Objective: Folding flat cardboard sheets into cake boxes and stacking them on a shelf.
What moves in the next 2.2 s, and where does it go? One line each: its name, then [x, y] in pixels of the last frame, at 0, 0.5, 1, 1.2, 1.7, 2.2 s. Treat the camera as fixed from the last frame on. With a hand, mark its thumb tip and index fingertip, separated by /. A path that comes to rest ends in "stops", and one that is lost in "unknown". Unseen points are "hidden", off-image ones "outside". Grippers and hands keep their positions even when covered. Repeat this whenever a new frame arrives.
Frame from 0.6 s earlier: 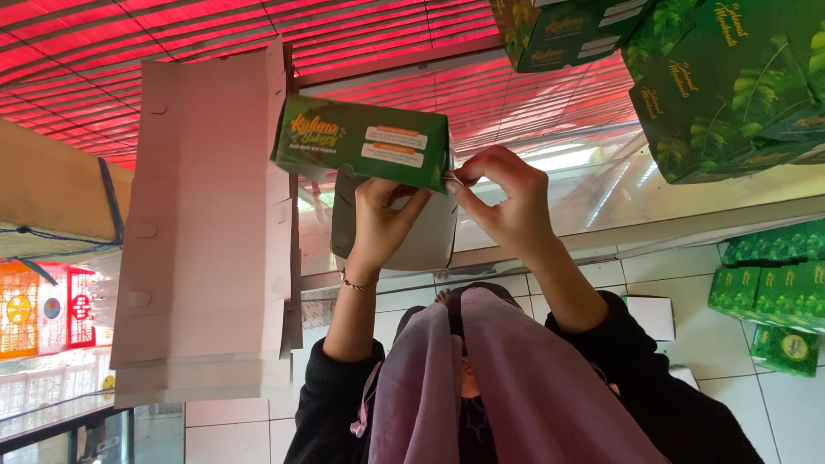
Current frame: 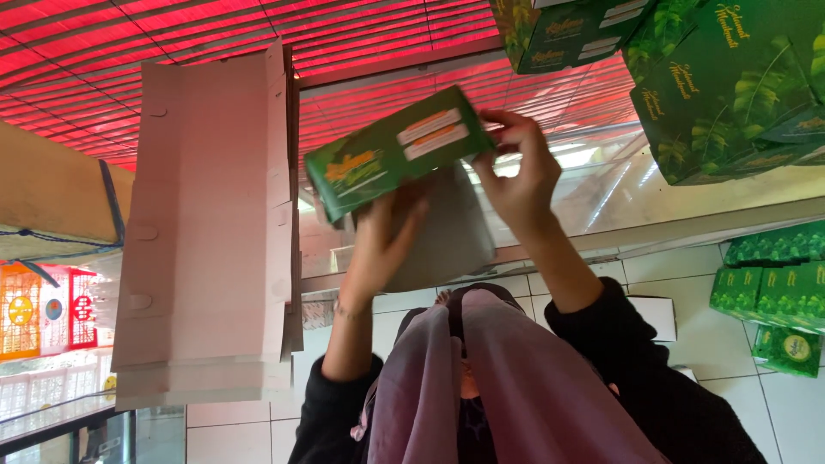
green Kaluna Bakery cake box: [406, 178] [418, 172] [434, 218] [439, 233] [431, 230] [428, 228]
left hand: [419, 208]/[411, 177] [360, 222]/[322, 184] [360, 200]/[365, 172] [358, 226]/[367, 181] [419, 259]/[366, 219] [408, 276]/[355, 230]
right hand: [475, 144]/[498, 134] [467, 155]/[491, 99] [481, 192]/[466, 153] [506, 194]/[472, 162] [469, 260]/[498, 200] [468, 266]/[494, 206]

